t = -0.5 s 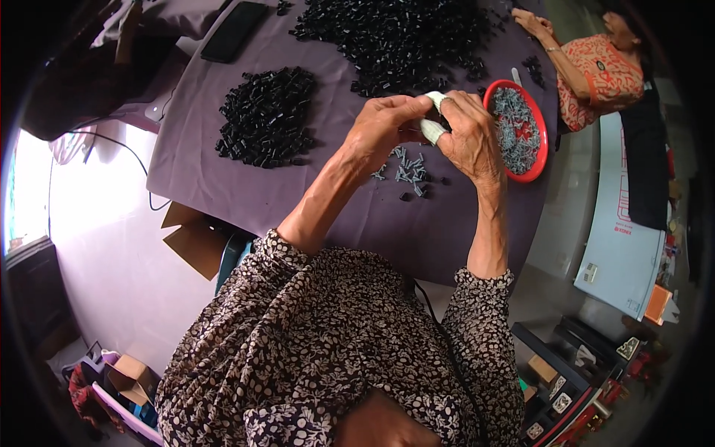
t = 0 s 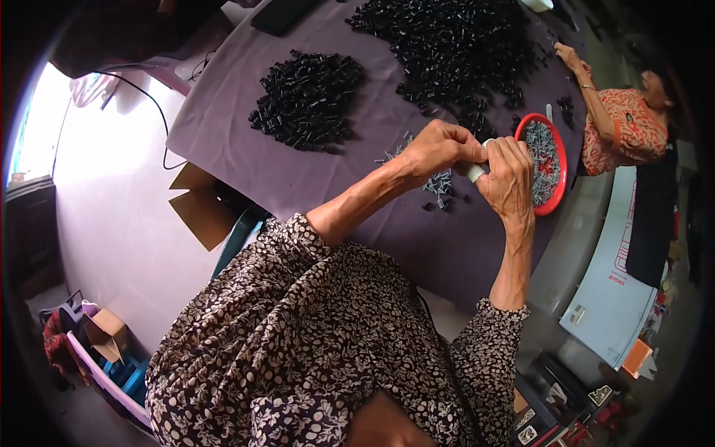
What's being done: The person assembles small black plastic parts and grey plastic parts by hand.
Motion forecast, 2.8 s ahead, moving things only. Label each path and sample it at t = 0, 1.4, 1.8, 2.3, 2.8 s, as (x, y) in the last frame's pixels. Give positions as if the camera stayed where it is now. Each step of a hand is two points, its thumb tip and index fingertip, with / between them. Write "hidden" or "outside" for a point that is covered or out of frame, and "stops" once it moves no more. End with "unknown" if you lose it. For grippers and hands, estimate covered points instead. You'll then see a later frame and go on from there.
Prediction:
left hand: (484, 153)/(479, 158) (479, 191)/(476, 194) (479, 204)/(473, 205) (477, 178)/(474, 185) (476, 178)/(473, 183)
right hand: (484, 160)/(492, 158) (474, 189)/(490, 198) (468, 201)/(487, 209) (473, 188)/(488, 191) (456, 195)/(486, 190)

